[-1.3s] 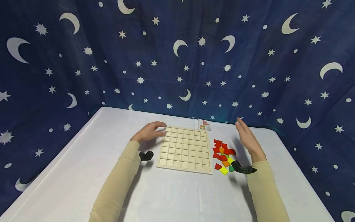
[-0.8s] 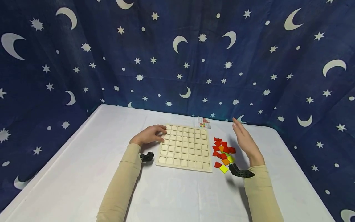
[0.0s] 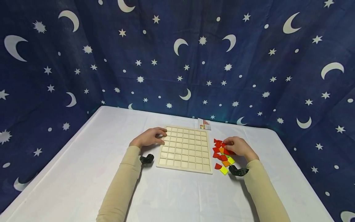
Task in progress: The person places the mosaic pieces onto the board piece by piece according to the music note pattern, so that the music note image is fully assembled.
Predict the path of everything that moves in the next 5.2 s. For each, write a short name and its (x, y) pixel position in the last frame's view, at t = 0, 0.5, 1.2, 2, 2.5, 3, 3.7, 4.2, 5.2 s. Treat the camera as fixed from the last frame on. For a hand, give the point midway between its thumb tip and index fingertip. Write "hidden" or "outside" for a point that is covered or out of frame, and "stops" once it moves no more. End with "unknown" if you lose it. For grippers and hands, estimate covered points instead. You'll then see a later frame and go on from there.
red square mosaic tile: (224, 146) (224, 145) (224, 142) (209, 132) (191, 131) (185, 131) stops
right hand: (226, 146) (223, 145) (225, 144) (209, 133) (191, 133) (186, 131) (186, 131) (207, 131) (213, 140)

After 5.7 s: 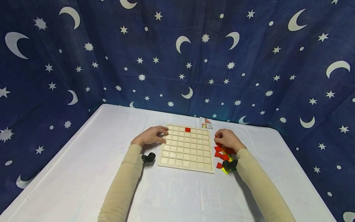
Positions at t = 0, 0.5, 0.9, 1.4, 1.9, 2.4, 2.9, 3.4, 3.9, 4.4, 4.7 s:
red triangle mosaic tile: (217, 137) (208, 131) (195, 130) stops
right hand: (216, 139) (207, 134) (194, 131) (194, 131) (194, 132) (201, 129) (221, 139) (220, 144) (218, 142) stops

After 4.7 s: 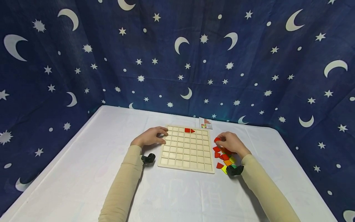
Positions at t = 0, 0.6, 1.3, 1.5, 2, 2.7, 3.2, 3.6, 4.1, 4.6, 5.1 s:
red square mosaic tile: (217, 139) (202, 133) (187, 134) stops
red square mosaic tile: (234, 151) (234, 151) (234, 151) (234, 151) (234, 151) (234, 151) (235, 151) (235, 148) (235, 148) (234, 146) (225, 135)
right hand: (219, 141) (203, 134) (188, 135) (188, 135) (197, 133) (225, 140) (233, 147) (233, 150) (233, 150) (234, 147) (223, 136)

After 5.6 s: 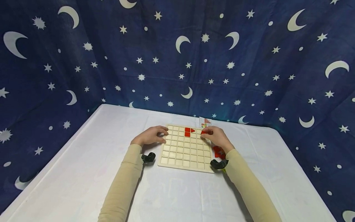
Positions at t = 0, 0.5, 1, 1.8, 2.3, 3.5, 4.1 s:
red square mosaic tile: (204, 133) (195, 134) stops
red triangle mosaic tile: (221, 137) (221, 137) (221, 137) (221, 137) (221, 137) (220, 137) (214, 135)
right hand: (203, 134) (194, 134) (195, 135) (197, 133) (217, 132) (220, 138) (213, 137)

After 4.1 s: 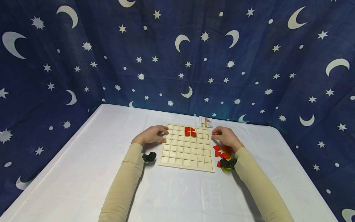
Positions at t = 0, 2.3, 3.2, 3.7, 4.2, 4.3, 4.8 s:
red triangle mosaic tile: (214, 134) (199, 135) stops
red square mosaic tile: (217, 148) hidden (216, 147) (216, 145) (217, 139) stops
right hand: (213, 136) (203, 134) (218, 147) (215, 146) (216, 141) stops

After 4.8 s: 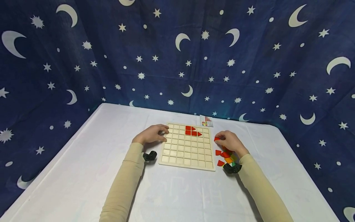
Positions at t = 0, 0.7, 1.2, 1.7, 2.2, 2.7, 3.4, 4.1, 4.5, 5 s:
red square mosaic tile: (217, 139) (201, 133) (189, 135) stops
red square mosaic tile: hidden hidden (229, 148) (229, 148) (229, 148) (229, 148) (229, 148) (229, 145) (229, 145) (221, 139)
right hand: (217, 140) (200, 135) (189, 137) (188, 138) (189, 137) (211, 136) (230, 149) (229, 147) (229, 147) (222, 140)

